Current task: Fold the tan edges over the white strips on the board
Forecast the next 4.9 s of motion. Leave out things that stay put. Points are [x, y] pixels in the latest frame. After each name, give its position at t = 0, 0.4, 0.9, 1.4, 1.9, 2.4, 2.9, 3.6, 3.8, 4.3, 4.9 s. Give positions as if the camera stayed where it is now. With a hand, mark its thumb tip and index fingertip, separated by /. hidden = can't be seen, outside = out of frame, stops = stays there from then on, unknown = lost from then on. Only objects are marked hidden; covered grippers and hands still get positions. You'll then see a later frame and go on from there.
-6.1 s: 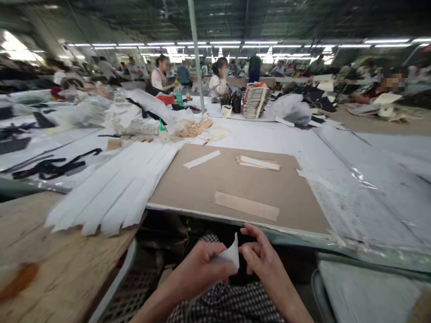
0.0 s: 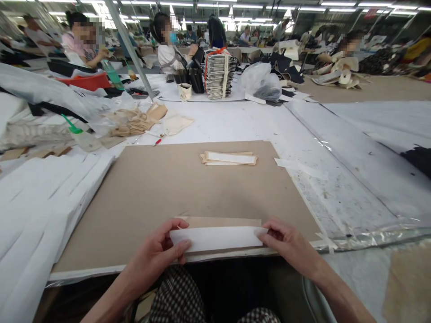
white strip: [217, 239] [216, 231] [216, 230] [218, 231] [223, 234] [223, 234] [220, 234] [219, 231] [218, 230] [219, 230] [215, 229]
left hand: [191, 238]/[187, 226] [191, 227]/[187, 218] [191, 227]/[188, 217] [188, 231]/[188, 221] [183, 233]/[183, 226] [182, 233]/[182, 225] [185, 233]/[189, 227] [184, 244]/[198, 232] [184, 244]/[198, 231] [185, 241]/[198, 232] [232, 246]/[245, 239]
right hand: [260, 233]/[264, 241] [255, 229]/[266, 239] [254, 229]/[264, 238] [253, 232]/[263, 241] [254, 238]/[265, 241] [255, 239]/[265, 242] [256, 235]/[250, 223] [269, 240]/[251, 230] [281, 237]/[264, 230] [273, 239]/[258, 231] [275, 247]/[255, 230]

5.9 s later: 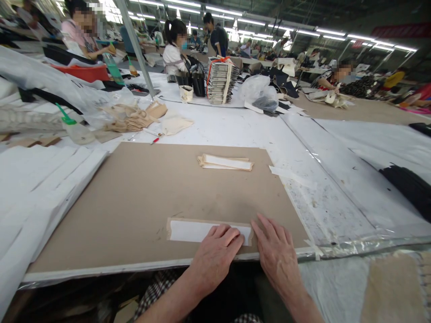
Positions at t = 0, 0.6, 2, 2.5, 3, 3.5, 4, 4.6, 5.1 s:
left hand: [237, 248]/[244, 243] [237, 249]/[245, 242] [240, 246]/[241, 248] [244, 254]/[248, 245] [243, 253]/[248, 244] [243, 254]/[249, 245] [243, 258]/[248, 244] [240, 263]/[246, 251] [240, 258]/[246, 250]
right hand: [263, 238]/[252, 223] [262, 232]/[255, 225] [259, 240]/[257, 232] [260, 246]/[257, 239] [260, 248]/[257, 241] [259, 247]/[255, 239] [259, 252]/[248, 235] [262, 248]/[251, 244] [259, 252]/[246, 245]

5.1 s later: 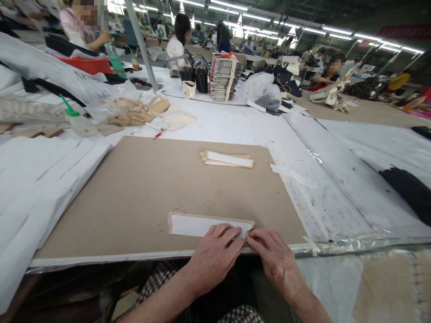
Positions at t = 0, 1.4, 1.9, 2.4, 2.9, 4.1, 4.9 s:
left hand: [240, 250]/[245, 243] [244, 234]/[248, 229] [243, 234]/[248, 228] [240, 235]/[247, 232] [241, 236]/[246, 233] [241, 237]/[246, 232] [227, 227]/[237, 224]
right hand: [258, 246]/[245, 239] [261, 232]/[249, 223] [264, 229]/[257, 224] [262, 240]/[249, 230] [264, 240]/[252, 230] [261, 236]/[251, 226] [246, 247]/[238, 238]

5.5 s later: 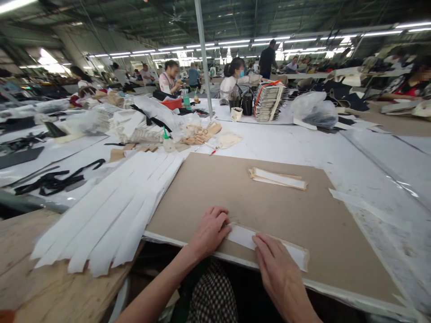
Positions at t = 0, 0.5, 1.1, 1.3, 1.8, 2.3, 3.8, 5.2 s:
white strip: [264, 245] [264, 246] [256, 251] stops
tan fabric strip: [265, 243] [264, 245] [256, 249] stops
left hand: [229, 228]/[230, 227] [221, 236]/[229, 218] [221, 235]/[223, 223] [217, 236]/[221, 224] [213, 238]/[221, 222] [215, 247]/[218, 246] [215, 248]/[221, 245] [215, 250]/[223, 246]
right hand: [260, 252]/[254, 239] [243, 245]/[234, 238] [237, 252]/[226, 246] [237, 251]/[226, 245] [236, 249]/[227, 245] [236, 256]/[220, 245] stops

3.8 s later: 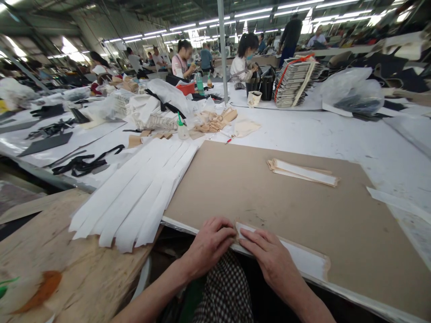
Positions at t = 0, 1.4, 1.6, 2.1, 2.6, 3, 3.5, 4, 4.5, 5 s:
left hand: [233, 240]/[239, 237] [233, 241]/[241, 239] [232, 245]/[240, 243] [231, 229]/[238, 227] [234, 226]/[238, 224] [235, 226]/[237, 224] [235, 228]/[239, 224] [236, 231]/[237, 227] [234, 229]/[238, 224] [233, 229]/[238, 228]
right hand: [256, 250]/[239, 240] [256, 250]/[239, 239] [256, 249]/[240, 240] [248, 245]/[237, 231] stops

